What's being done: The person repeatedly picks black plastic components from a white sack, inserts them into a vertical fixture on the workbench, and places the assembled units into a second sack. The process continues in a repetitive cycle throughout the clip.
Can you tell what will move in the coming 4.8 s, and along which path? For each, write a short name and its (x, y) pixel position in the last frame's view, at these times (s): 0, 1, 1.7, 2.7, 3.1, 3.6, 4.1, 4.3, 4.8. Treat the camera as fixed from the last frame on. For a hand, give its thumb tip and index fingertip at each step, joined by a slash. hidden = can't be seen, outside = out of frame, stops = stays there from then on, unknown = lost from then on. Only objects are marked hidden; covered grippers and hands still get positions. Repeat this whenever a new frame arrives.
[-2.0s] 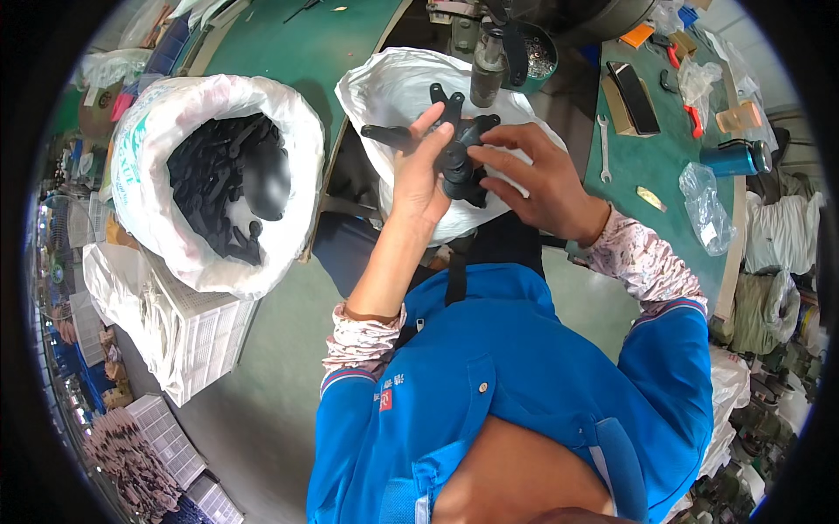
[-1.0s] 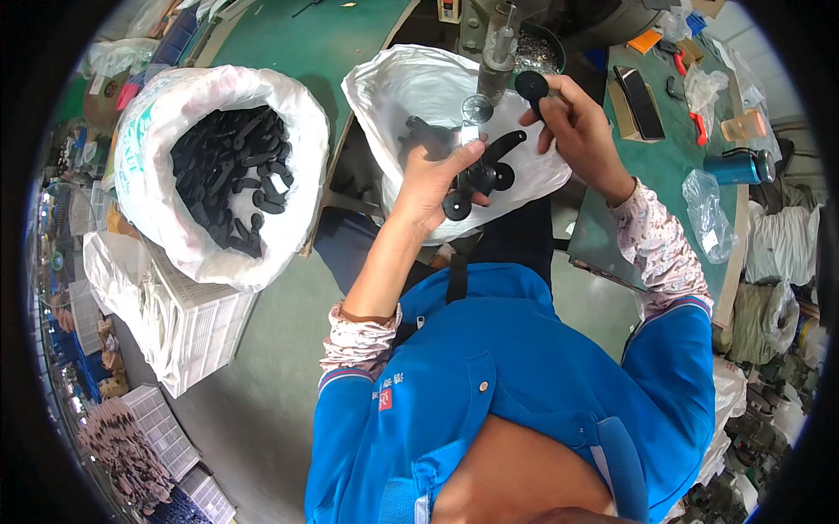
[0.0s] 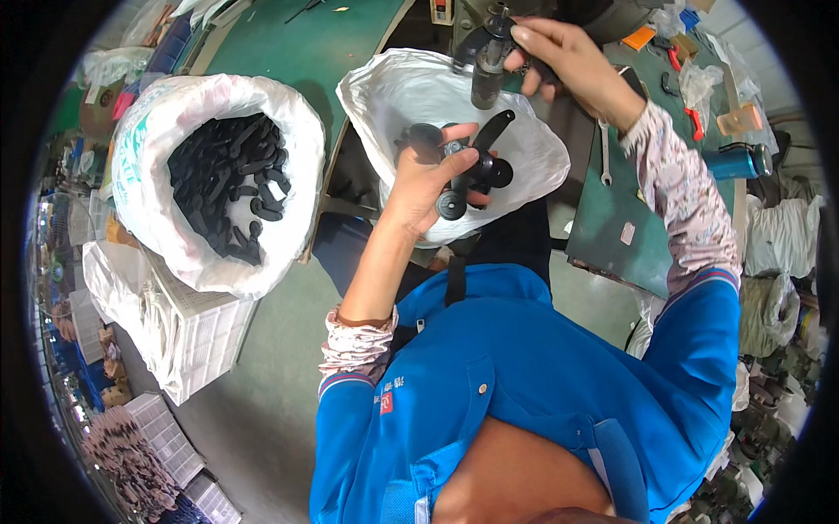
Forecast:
bunch of black plastic arms: (461, 165) (448, 155) (447, 152) (457, 163) (449, 159) (456, 156) (467, 175) (482, 175) (465, 184)
black plastic hinged arm pair: hidden (506, 132) (504, 11) hidden hidden hidden hidden hidden hidden
black plastic hinged arm pair: hidden hidden hidden (488, 141) (524, 24) (500, 26) (500, 26) hidden hidden
black plastic hinged arm pair: hidden hidden hidden hidden hidden hidden (496, 115) (492, 128) (502, 24)
left hand: (475, 153)/(476, 131) (462, 138)/(450, 112) (457, 136)/(443, 115) (485, 157)/(484, 128) (482, 154)/(459, 122) (487, 166)/(468, 148) (511, 186)/(480, 162) (523, 195)/(504, 158) (450, 135)/(462, 122)
right hand: (513, 37)/(501, 29) (519, 141)/(512, 128) outside/(514, 8) (498, 143)/(479, 124) (542, 27)/(526, 4) (513, 134)/(504, 94) (513, 132)/(496, 105) (508, 124)/(488, 109) (521, 15)/(505, 18)

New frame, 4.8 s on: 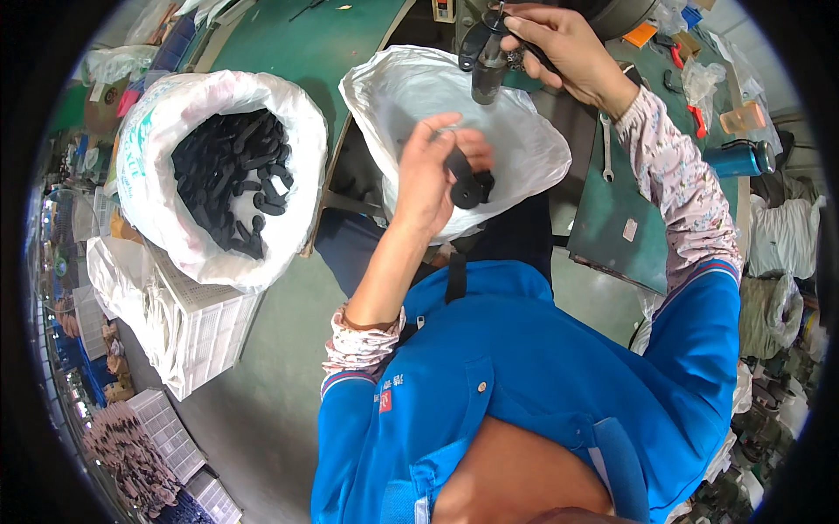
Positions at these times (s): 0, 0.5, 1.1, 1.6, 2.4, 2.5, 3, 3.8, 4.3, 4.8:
bunch of black plastic arms: hidden hidden hidden hidden (279, 170) (280, 168) (287, 167) (344, 173) (442, 168) (427, 151)
black plastic hinged arm pair: hidden (470, 187) (503, 217) (493, 213) (485, 225) (486, 224) (494, 227) (477, 164) (510, 72) (492, 26)
left hand: (448, 133)/(459, 119) (452, 144)/(463, 131) (264, 164)/(291, 121) (274, 216)/(277, 164) (301, 176)/(271, 153) (300, 177)/(272, 154) (297, 185)/(277, 157) (359, 200)/(371, 173) (460, 193)/(473, 159) (437, 158)/(451, 128)
right hand: (515, 13)/(500, 16) (496, 198)/(463, 181) (524, 232)/(507, 217) (510, 228)/(493, 206) (495, 234)/(481, 215) (494, 234)/(480, 215) (500, 235)/(489, 216) (486, 161)/(477, 144) (522, 76)/(504, 51) (510, 40)/(498, 27)

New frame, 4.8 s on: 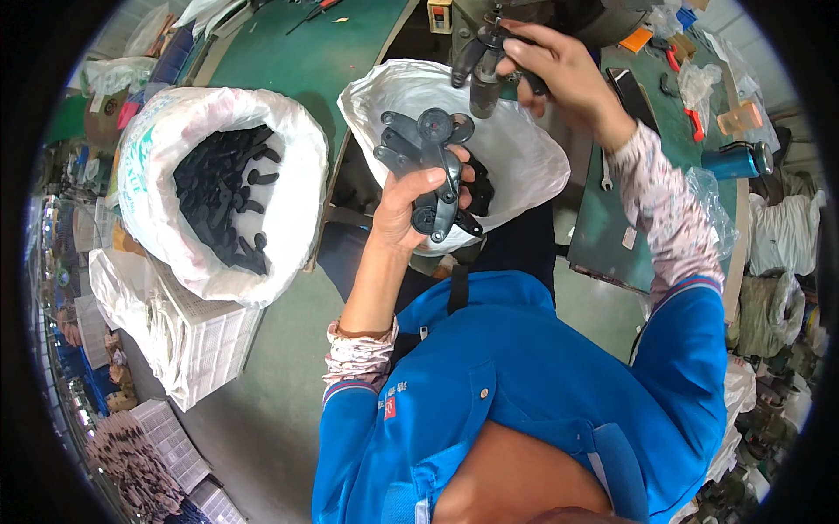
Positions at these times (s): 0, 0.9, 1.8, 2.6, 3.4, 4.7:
bunch of black plastic arms: (429, 164) (445, 175) (434, 166) (430, 157) (436, 161) (461, 176)
black plastic hinged arm pair: hidden (496, 122) (491, 39) hidden hidden hidden
black plastic hinged arm pair: hidden hidden (481, 135) (495, 17) hidden hidden
left hand: (439, 172)/(453, 140) (478, 177)/(477, 153) (452, 143)/(448, 133) (430, 142)/(426, 124) (440, 147)/(432, 130) (456, 144)/(467, 143)
right hand: (512, 51)/(499, 37) (511, 118)/(495, 102) (492, 147)/(489, 140) outside/(505, 12) (540, 94)/(534, 83) (514, 176)/(479, 155)

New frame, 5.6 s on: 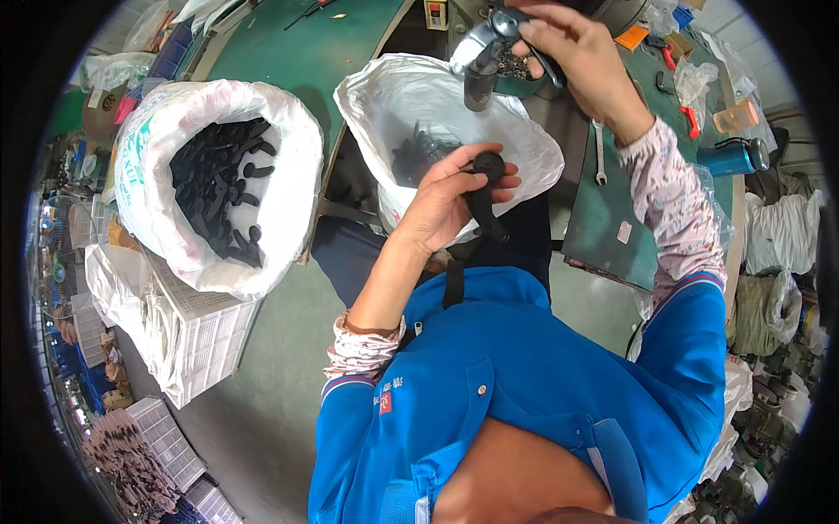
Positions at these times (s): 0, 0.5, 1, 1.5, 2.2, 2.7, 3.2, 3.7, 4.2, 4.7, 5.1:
black plastic hinged arm pair: (509, 24) (484, 26) hidden hidden hidden hidden hidden hidden hidden hidden hidden
black plastic hinged arm pair: hidden (486, 149) (465, 183) (494, 19) (494, 37) (464, 100) (454, 175) (436, 172) (425, 175) (415, 175) (413, 183)
left hand: (485, 169)/(500, 147) (478, 157)/(467, 125) (426, 135)/(457, 133) (463, 153)/(473, 140) (465, 162)/(474, 149) (405, 125)/(431, 115) (427, 185)/(444, 185) (255, 161)/(240, 146) (256, 117)/(241, 103) (263, 126)/(250, 111) (268, 168)/(250, 140)
right hand: (528, 27)/(513, 10) (489, 154)/(480, 172) (476, 188)/(464, 168) outside/(504, 7) (515, 44)/(506, 41) (496, 116)/(488, 125) (490, 169)/(468, 175) (464, 198)/(453, 167) (454, 198)/(445, 167) (441, 201)/(434, 175) (444, 209)/(436, 181)

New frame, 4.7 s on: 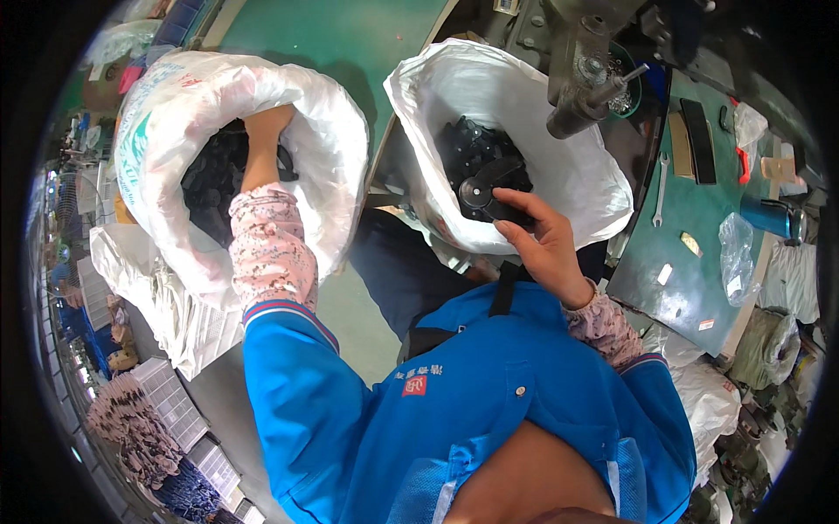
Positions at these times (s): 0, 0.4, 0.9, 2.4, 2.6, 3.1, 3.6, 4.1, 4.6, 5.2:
bunch of black plastic arms: hidden (283, 130) (242, 151) (446, 160) (449, 146) (455, 167) (493, 195) (485, 195) (492, 192) (500, 197)
black plastic hinged arm pair: hidden hidden hidden (524, 200) (553, 189) (619, 46) (598, 55) (626, 62) (557, 147) (585, 124)
left hand: (291, 94)/(275, 76) (296, 145)/(275, 111) (219, 152)/(215, 148) (459, 164)/(425, 108) (464, 156)/(421, 100) (452, 181)/(443, 117) (486, 214)/(501, 142) (477, 215)/(489, 141) (496, 208)/(496, 138) (512, 206)/(503, 152)
right hand: (502, 228)/(497, 195) (504, 239)/(500, 209) (530, 228)/(533, 198) (536, 200)/(507, 172) (563, 192)/(546, 164) (646, 30)/(626, 52) (620, 69)/(601, 44) (651, 88)/(625, 78) (591, 175)/(569, 167) (580, 144)/(571, 119)

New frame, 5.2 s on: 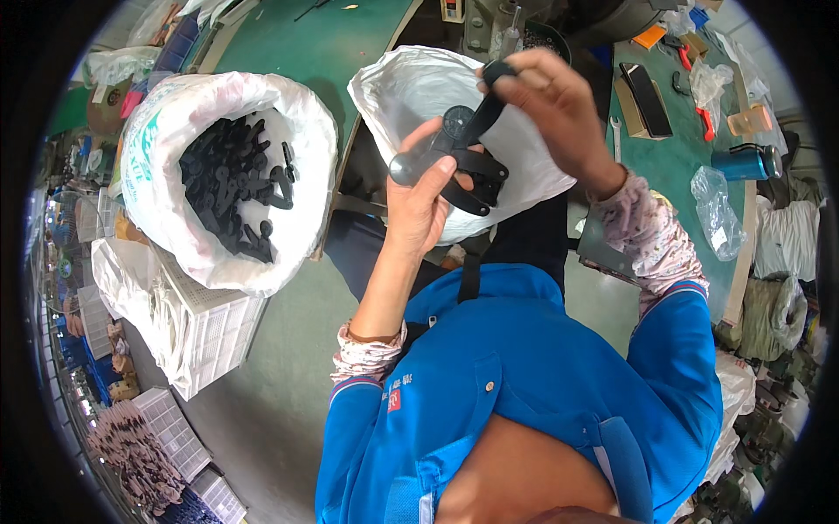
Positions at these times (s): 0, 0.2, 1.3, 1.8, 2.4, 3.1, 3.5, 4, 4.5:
bunch of black plastic arms: (443, 157) (457, 161) (451, 167) (423, 145) (469, 185) (477, 188) (484, 147) (405, 98) (386, 66)
black plastic hinged arm pair: hidden (487, 119) (514, 29) (490, 92) (492, 93) hidden hidden hidden hidden
black plastic hinged arm pair: hidden hidden hidden hidden hidden (488, 165) (517, 14) (511, 31) (498, 74)
left hand: (453, 161)/(442, 122) (468, 161)/(459, 119) (457, 152)/(460, 134) (453, 125)/(454, 122) (500, 192)/(503, 169) (455, 126)/(488, 136) (481, 126)/(496, 120) (421, 93)/(432, 92) (421, 63)/(419, 64)
right hand: (498, 94)/(488, 77) (505, 119)/(483, 97) (535, 44)/(527, 47) (519, 110)/(508, 119) (506, 110)/(501, 92) (499, 164)/(484, 149) outside (538, 43)/(530, 38) (535, 89)/(515, 93)

